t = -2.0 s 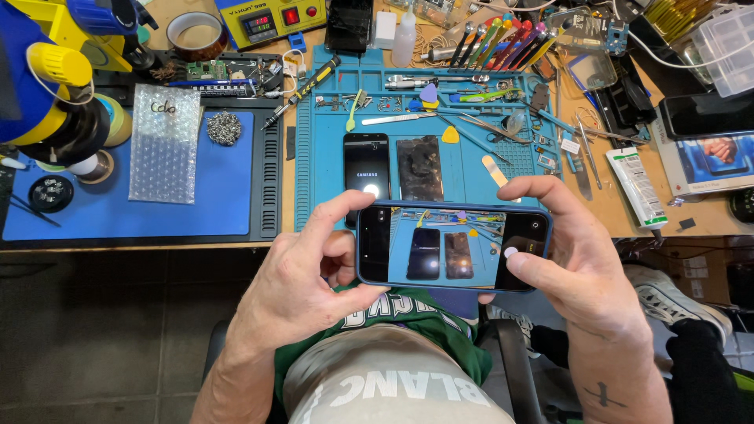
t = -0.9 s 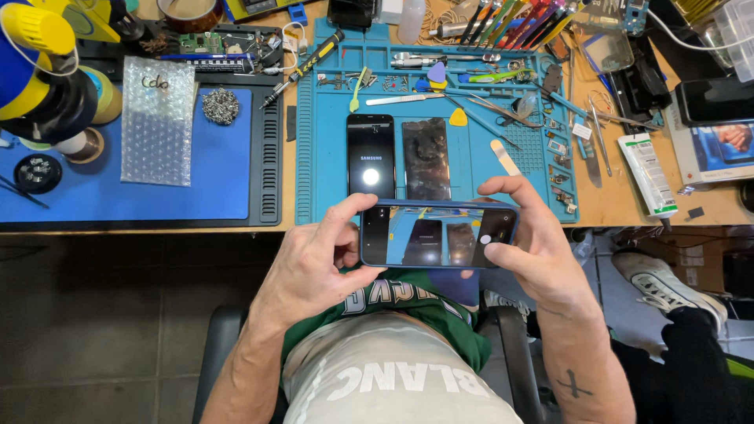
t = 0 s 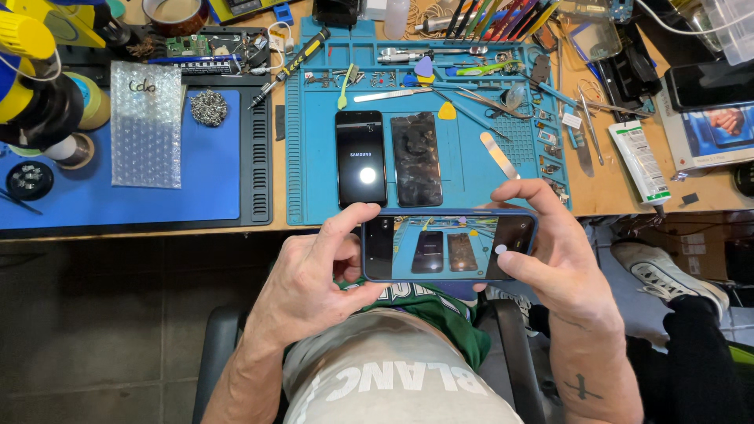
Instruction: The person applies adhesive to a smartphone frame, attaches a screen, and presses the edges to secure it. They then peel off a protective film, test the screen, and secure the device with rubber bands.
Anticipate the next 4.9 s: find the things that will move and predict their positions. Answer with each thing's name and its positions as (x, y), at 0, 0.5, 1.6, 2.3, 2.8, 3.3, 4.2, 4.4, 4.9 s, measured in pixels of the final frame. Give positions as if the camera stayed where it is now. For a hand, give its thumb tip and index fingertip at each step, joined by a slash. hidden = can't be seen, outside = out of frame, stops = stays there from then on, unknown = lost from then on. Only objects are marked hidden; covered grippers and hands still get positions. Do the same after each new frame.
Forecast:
smartphone in blue case: (449, 246) (447, 245) (446, 267) outside (679, 140) stops
black Samsung smartphone: (360, 158) (360, 158) (360, 158) (360, 158) (360, 158) (362, 165) (354, 181) (332, 184) (331, 198)
left hand: (383, 287)/(373, 217) (386, 285)/(374, 216) (385, 295)/(408, 214) (358, 224)/(360, 191) (366, 203)/(338, 166) (366, 189)/(346, 115) (372, 177)/(362, 170) (331, 182)/(330, 167) (297, 211)/(286, 187)
right hand: (499, 261)/(497, 206) (499, 256)/(495, 204) (537, 257)/(473, 253) outside unknown

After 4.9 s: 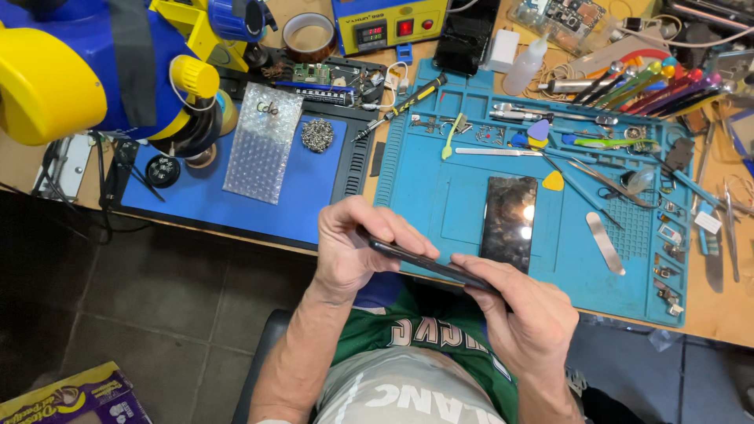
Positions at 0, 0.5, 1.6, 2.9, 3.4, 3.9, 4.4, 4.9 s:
black Samsung smartphone: (426, 263) (427, 251) (391, 224) (371, 222) (391, 220) (442, 237) (443, 236) (437, 264)
bunch of beige rubber bands: hidden hidden hidden outside (433, 199) stops
single beige rubber band: hidden hidden hidden hidden (472, 200) (509, 217) (513, 197) (457, 270)
left hand: (394, 274)/(387, 244) (396, 252)/(393, 235) (401, 221)/(424, 228) (378, 215)/(401, 224) (411, 212)/(428, 222) (459, 243)/(474, 245) (459, 249)/(474, 249) (450, 268)/(494, 241)
right hand: (474, 283)/(465, 270) (469, 281)/(460, 262) (573, 64)/(550, 54) (666, 19)/outside (485, 216)/(467, 189) (514, 219)/(527, 174) (545, 233)/(488, 192) (471, 343)/(443, 323)

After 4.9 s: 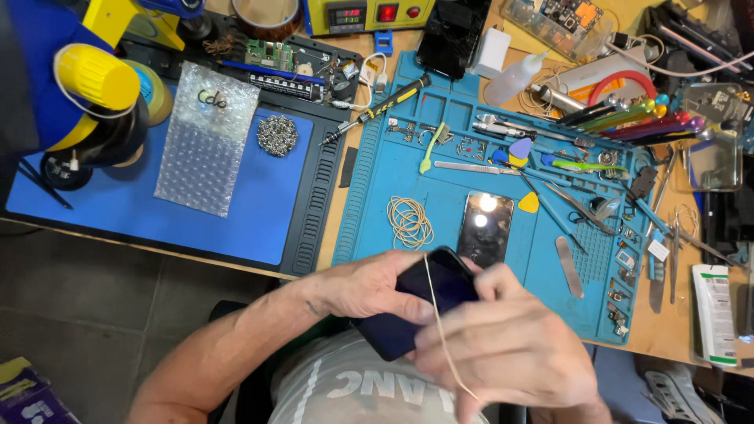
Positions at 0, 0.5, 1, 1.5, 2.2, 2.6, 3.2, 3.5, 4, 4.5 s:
black Samsung smartphone: (415, 304) (412, 331) (435, 231) (448, 281) (432, 323) (434, 332) (427, 332) (418, 356) (413, 364) (410, 366)
single beige rubber band: (441, 324) (458, 333) (463, 245) (451, 285) (457, 273) (458, 280) (452, 282) (471, 349) (471, 359) (471, 364)
left hand: (433, 320)/(473, 278) (425, 354)/(423, 365) (437, 223)/(477, 210) (448, 262)/(481, 280) (454, 328)/(477, 313) (455, 337)/(473, 314) (450, 340)/(467, 334) (439, 392)/(437, 392) (435, 404)/(426, 392) (431, 407)/(423, 398)
right hand: (457, 419)/(422, 380) (454, 405)/(418, 316) (490, 297)/(489, 231) (505, 272)/(482, 279) (494, 301)/(496, 279) (492, 308)/(500, 283) (502, 296)/(496, 288) (504, 291)/(463, 323) (469, 298)/(468, 338) (468, 295)/(475, 340)

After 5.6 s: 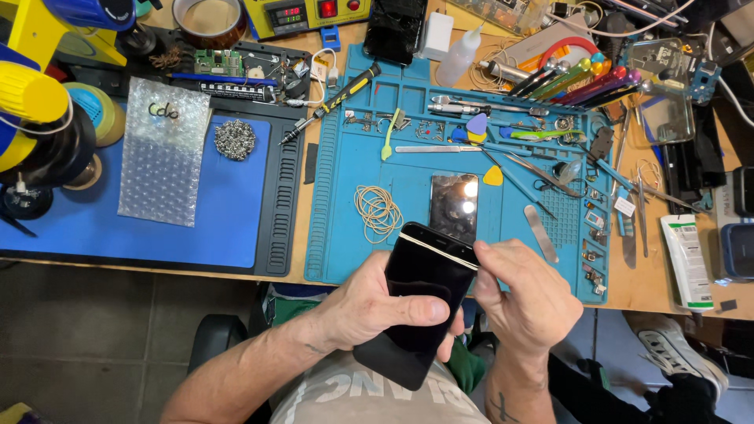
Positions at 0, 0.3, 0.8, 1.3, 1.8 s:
black Samsung smartphone: (416, 305) (412, 296) (433, 252) (428, 271) (424, 259)
single beige rubber band: (439, 251) (431, 238) (442, 231) (441, 238) (440, 245)
left hand: (447, 317)/(461, 314) (451, 306)/(459, 301) (441, 275)/(428, 268) (442, 302)/(431, 281) (426, 292)/(412, 293)
right hand: (481, 266)/(477, 252) (472, 251)/(465, 242) (467, 266)/(455, 194) (431, 262)/(442, 263) (489, 249)/(450, 226)

